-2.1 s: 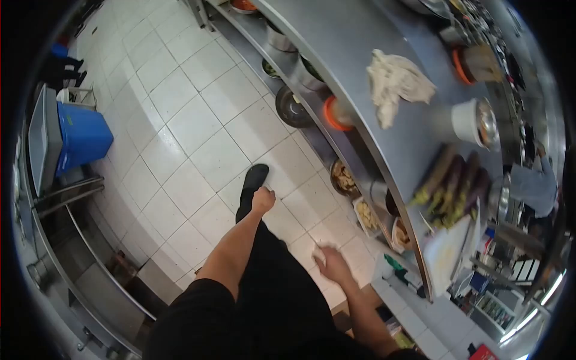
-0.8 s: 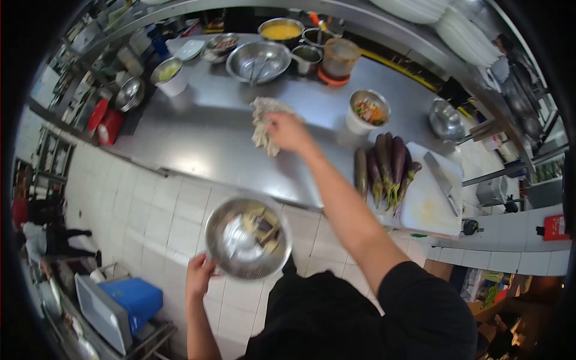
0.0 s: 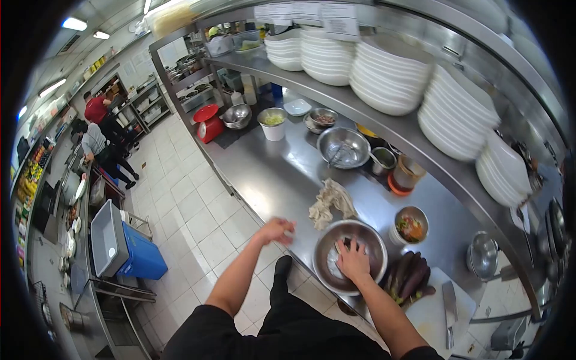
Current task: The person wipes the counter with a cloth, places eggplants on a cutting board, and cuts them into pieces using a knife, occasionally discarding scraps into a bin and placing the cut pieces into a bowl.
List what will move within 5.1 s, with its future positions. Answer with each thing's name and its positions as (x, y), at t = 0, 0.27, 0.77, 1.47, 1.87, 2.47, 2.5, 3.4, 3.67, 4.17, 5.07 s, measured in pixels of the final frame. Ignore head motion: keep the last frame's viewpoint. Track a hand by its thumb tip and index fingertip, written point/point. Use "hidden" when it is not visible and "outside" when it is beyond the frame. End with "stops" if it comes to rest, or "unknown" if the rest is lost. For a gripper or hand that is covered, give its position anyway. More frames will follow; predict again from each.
beige wiping cloth: (330, 203) (330, 203) (330, 203) (310, 206) (277, 172) (278, 192) (278, 193) (279, 199) stops
small steel bowl: (237, 115) (237, 115) (237, 117) (229, 107) (267, 172) (278, 139) (280, 140) (319, 197) (317, 197) (320, 194) (320, 194)
handful of eggplant chunks: (353, 250) (350, 250) (351, 249) (353, 248) (353, 248) (353, 248) (353, 248) (338, 208) (318, 196) stops
left hand: (295, 222)/(293, 230) (238, 135)/(237, 141) (227, 113)/(224, 116) (217, 107)/(214, 105) (255, 165)/(257, 162) (267, 136)/(271, 129) (268, 134)/(271, 127) (305, 218)/(302, 215) (300, 197)/(296, 190) (298, 208)/(291, 204) (336, 243)/(341, 239)
right hand: (340, 257)/(340, 242) (338, 251)/(338, 241) (324, 204)/(329, 193) (300, 212)/(301, 199) (276, 171)/(284, 159) (275, 199)/(277, 196) (277, 200)/(279, 195) (332, 207)/(336, 199) (333, 207)/(334, 202) (335, 256)/(338, 243) (356, 251)/(357, 244)

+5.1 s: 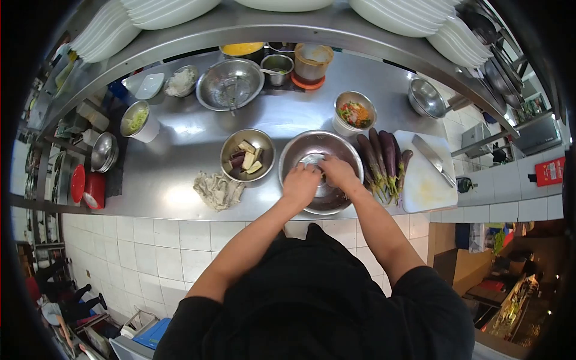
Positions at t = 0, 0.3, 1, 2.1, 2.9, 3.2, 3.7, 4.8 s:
large steel colander bowl: (320, 172) (320, 172) (334, 177) (479, 190) (390, 105) (381, 106) (392, 108) (392, 108)
steel cleaver: (432, 157) (432, 157) (432, 157) (432, 157) (430, 159) (430, 158) (453, 167) (465, 186)
curved purple eggplant: (404, 166) (404, 166) (404, 166) (404, 166) (404, 166) (404, 166) (415, 161) (441, 175)
left hand: (308, 183)/(310, 175) (307, 184)/(306, 174) (294, 190)/(289, 193) (452, 203)/(447, 202) (385, 117)/(380, 115) (371, 119)/(361, 118) (426, 165)/(427, 155) (451, 180)/(450, 172)
right hand: (328, 173)/(322, 166) (283, 144)/(287, 134) (362, 203)/(356, 203) (491, 202)/(490, 200) (446, 180)/(448, 173) (448, 180)/(448, 171) (464, 191)/(464, 185) (473, 201)/(470, 203)

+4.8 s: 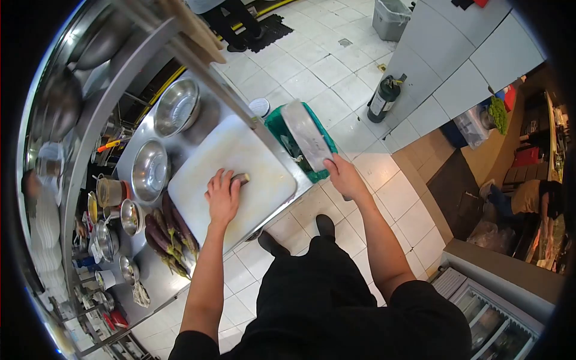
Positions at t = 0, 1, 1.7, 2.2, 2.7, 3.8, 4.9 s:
beige wiping cloth: (140, 294) (140, 294) (145, 292) (134, 287) (140, 285) (154, 262) (154, 262)
steel cleaver: (309, 139) (353, 173) (157, 274) (134, 301) (135, 292) (296, 185) (249, 180)
curved purple eggplant: (228, 184) (236, 196) (236, 196) (236, 196) (236, 196) (235, 188) (232, 191)
left hand: (236, 183)/(230, 172) (199, 207)/(197, 203) (136, 297)/(136, 297) (129, 306)/(124, 297) (128, 294)/(123, 284) (221, 198)/(219, 191) (218, 192)/(209, 183)
right hand: (325, 160)/(330, 162) (360, 191)/(364, 193) (169, 305)/(168, 300) (147, 315)/(133, 308) (143, 318)/(147, 316) (303, 212)/(308, 218) (252, 196)/(260, 201)

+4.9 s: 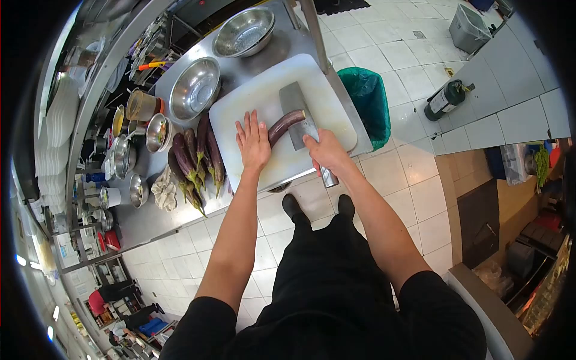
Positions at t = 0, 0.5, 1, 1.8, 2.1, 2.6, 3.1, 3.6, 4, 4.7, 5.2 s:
steel cleaver: (300, 121) (287, 180) (330, 113) (316, 109) (301, 106) (300, 102) (329, 99) (323, 104) (299, 120) (304, 103) (313, 111)
curved purple eggplant: (275, 131) (271, 125) (276, 117) (279, 109) (280, 106) (276, 112) (300, 115) (299, 113) (295, 113) (279, 110) (268, 130)
left hand: (262, 124)/(253, 113) (254, 124)/(242, 112) (276, 120)/(279, 112) (281, 109)/(282, 103) (281, 107)/(282, 100) (269, 120)/(267, 108) (294, 118)/(294, 110) (292, 114)/(292, 107) (284, 115)/(284, 109) (259, 127)/(256, 120) (265, 142)/(256, 112)
right hand: (303, 137)/(309, 145) (298, 192)/(304, 196) (339, 140)/(345, 143) (325, 129)/(334, 134) (307, 126)/(313, 133) (309, 123)/(315, 130) (345, 119)/(351, 126) (328, 126)/(333, 131) (304, 142)/(309, 149) (318, 131)/(327, 134) (328, 140)/(336, 137)

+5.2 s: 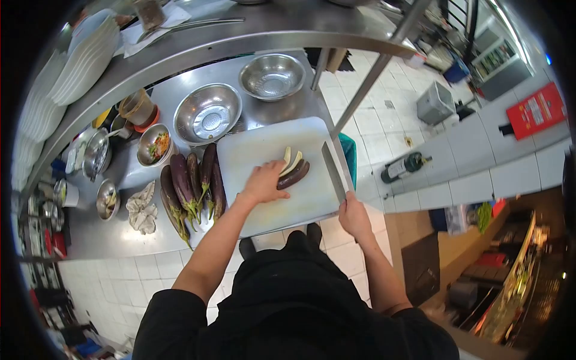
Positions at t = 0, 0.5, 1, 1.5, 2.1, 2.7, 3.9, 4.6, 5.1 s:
steel cleaver: (334, 175) (351, 151) (359, 160) (323, 163) (306, 176) (293, 183) (289, 170) (362, 186) (351, 161)
curved purple eggplant: (282, 179) (289, 175) (306, 164) (291, 181) (290, 177) (287, 178) (301, 165) (296, 165) (294, 174)
left hand: (283, 190)/(280, 161) (317, 179)/(315, 165) (315, 170)/(314, 146) (291, 193)/(290, 175) (292, 188)/(293, 174) (279, 194)/(281, 183) (285, 183)/(281, 176) (313, 157)/(307, 157) (309, 160)/(306, 159)
right hand: (343, 200)/(347, 198) (361, 176)/(364, 178) (373, 188)/(376, 191) (342, 192)/(346, 190) (335, 208)/(338, 203) (325, 213)/(326, 209) (313, 200)/(316, 195) (377, 207)/(378, 206) (372, 183)/(374, 181)

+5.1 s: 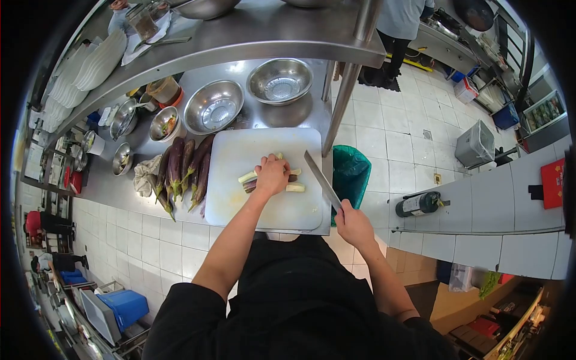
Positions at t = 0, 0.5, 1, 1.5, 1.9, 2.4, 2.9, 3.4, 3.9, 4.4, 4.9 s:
steel cleaver: (323, 183) (310, 181) (299, 165) (306, 167) (305, 168) (353, 189) (338, 183) (313, 188) (301, 183) (326, 182) (322, 174)
left hand: (285, 171)/(284, 169) (291, 174)/(293, 171) (292, 180)/(293, 176) (294, 183)/(297, 175) (295, 182)/(299, 174) (295, 182)/(298, 176) (302, 191)/(299, 181) (295, 185)/(297, 177) (294, 185)/(294, 177) (279, 169)/(277, 160) (285, 164)/(294, 161)
right hand: (339, 212)/(344, 211) (333, 207)/(336, 203) (333, 178)/(337, 172) (346, 175)/(346, 177) (344, 179)/(344, 181) (387, 202)/(388, 201) (356, 211)/(361, 210) (319, 223)/(325, 221) (308, 223)/(311, 220) (331, 216)/(337, 214) (343, 201)/(350, 200)

